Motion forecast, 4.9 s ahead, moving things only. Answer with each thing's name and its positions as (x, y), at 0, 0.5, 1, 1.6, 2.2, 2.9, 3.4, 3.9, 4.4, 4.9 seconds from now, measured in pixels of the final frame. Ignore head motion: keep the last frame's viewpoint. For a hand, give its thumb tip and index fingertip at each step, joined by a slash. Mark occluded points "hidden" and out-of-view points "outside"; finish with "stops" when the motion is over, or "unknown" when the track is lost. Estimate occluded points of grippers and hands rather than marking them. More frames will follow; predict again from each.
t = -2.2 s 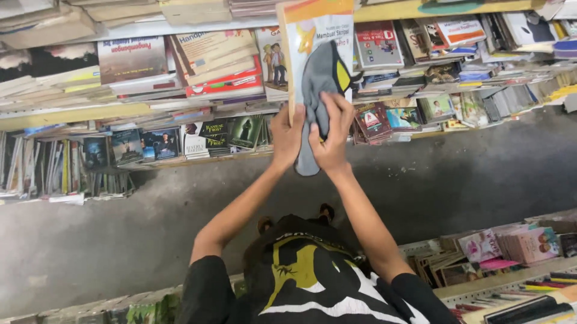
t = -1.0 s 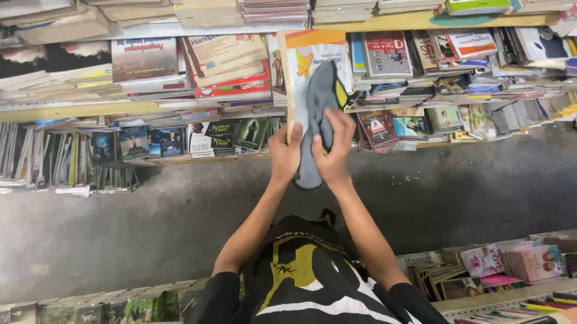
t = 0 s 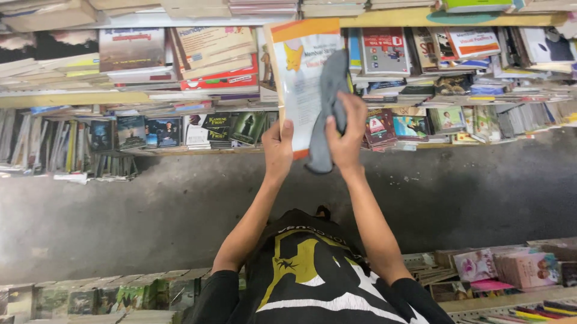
white and orange paperback book: (308, 84) (345, 90) (327, 93) (276, 88) (249, 84) (265, 99) (267, 90) (299, 87) (339, 84) (342, 90)
gray and yellow cloth: (330, 110) (360, 104) (340, 104) (270, 121) (253, 122) (248, 132) (262, 132) (298, 127) (341, 115) (348, 110)
left hand: (287, 121)/(293, 141) (312, 125)/(314, 145) (298, 126)/(302, 144) (247, 119)/(253, 141) (229, 125)/(235, 145) (237, 128)/(241, 148) (245, 123)/(249, 146) (277, 118)/(280, 144) (318, 118)/(314, 140) (325, 123)/(317, 146)
right hand: (330, 117)/(338, 93) (347, 111)/(367, 92) (328, 110)/(338, 103) (256, 145)/(265, 123) (248, 138)/(256, 111) (237, 149)/(243, 124) (251, 148)/(258, 124) (290, 148)/(298, 123) (336, 128)/(345, 102) (349, 116)/(360, 92)

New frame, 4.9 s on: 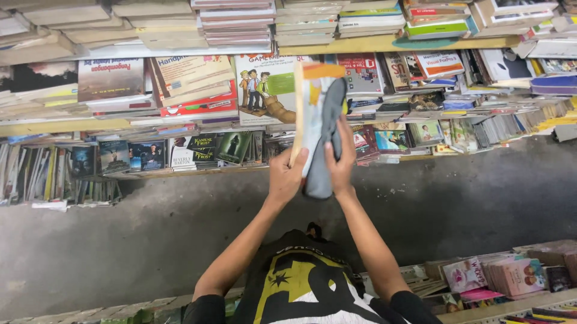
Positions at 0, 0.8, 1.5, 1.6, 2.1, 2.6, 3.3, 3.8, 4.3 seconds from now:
white and orange paperback book: (319, 117) (268, 110) (246, 129) (238, 122) (238, 124) (248, 128) (270, 112) (298, 110) (302, 111)
gray and yellow cloth: (326, 137) (281, 144) (239, 159) (243, 161) (245, 152) (253, 147) (277, 149) (311, 139) (320, 138)
left hand: (305, 150)/(298, 171) (251, 144)/(257, 166) (228, 156)/(229, 177) (219, 153)/(225, 175) (222, 158)/(223, 179) (230, 156)/(231, 177) (257, 144)/(260, 166) (282, 139)/(286, 160) (289, 141)/(290, 162)
right hand: (327, 143)/(336, 120) (280, 148)/(287, 126) (230, 172)/(239, 149) (238, 172)/(246, 150) (246, 155)/(254, 132) (253, 152)/(261, 129) (279, 158)/(285, 135) (310, 146)/(317, 122) (321, 140)/(328, 119)

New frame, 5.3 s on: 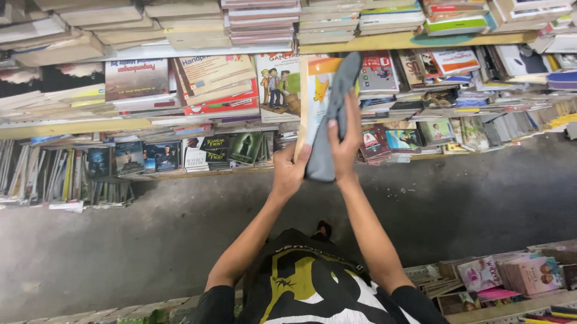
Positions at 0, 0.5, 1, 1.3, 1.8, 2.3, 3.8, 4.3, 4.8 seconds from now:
white and orange paperback book: (322, 112) (329, 120) (323, 130) (318, 141) (287, 139) (279, 126) (276, 127) (300, 120) (325, 118)
gray and yellow cloth: (334, 117) (334, 123) (321, 128) (341, 125) (308, 137) (273, 193) (311, 160) (306, 138) (330, 141)
left hand: (309, 144)/(305, 163) (315, 148)/(307, 165) (306, 158)/(298, 170) (306, 171)/(296, 179) (276, 172)/(262, 180) (259, 167)/(268, 149) (256, 157)/(253, 141) (275, 150)/(281, 140) (309, 148)/(305, 135)
right hand: (333, 122)/(346, 94) (329, 136)/(340, 109) (317, 139)/(327, 111) (344, 129)/(357, 109) (308, 141)/(323, 121) (274, 160)/(291, 142) (313, 169)/(343, 143) (298, 143)/(316, 122) (321, 145)/(335, 123)

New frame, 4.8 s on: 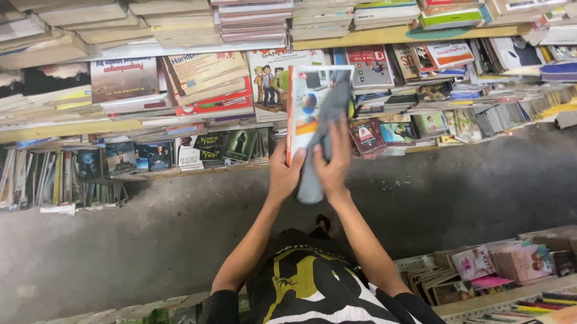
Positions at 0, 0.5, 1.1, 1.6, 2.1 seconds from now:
white and orange paperback book: (318, 117) (351, 127) (310, 122) (293, 139) (290, 145)
gray and yellow cloth: (325, 140) (343, 132) (312, 140) (303, 149) (342, 187)
left hand: (304, 148)/(299, 134) (329, 156)/(326, 153) (295, 150)/(293, 134) (272, 162)/(278, 148) (266, 160)/(274, 149)
right hand: (315, 144)/(329, 122) (331, 142)/(342, 118) (301, 152)/(312, 128) (293, 158)/(305, 139) (330, 152)/(338, 136)

